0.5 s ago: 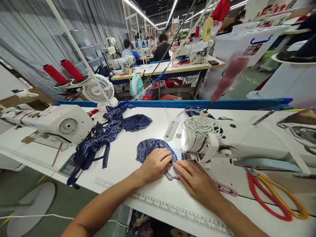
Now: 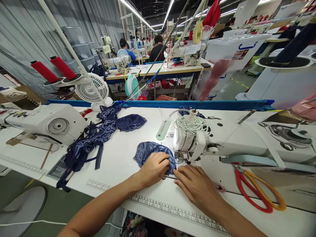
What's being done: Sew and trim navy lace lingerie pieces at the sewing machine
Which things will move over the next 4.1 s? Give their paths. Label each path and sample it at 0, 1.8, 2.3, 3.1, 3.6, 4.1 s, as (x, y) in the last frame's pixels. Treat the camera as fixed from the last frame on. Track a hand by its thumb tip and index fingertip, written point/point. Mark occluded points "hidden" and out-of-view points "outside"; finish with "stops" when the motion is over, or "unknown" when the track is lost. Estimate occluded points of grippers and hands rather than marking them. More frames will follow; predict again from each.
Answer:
left hand: (168, 166)/(171, 165) (165, 155)/(169, 152) (139, 122)/(138, 118) (139, 134)/(139, 126) (139, 136)/(137, 129) (140, 138)/(141, 134)

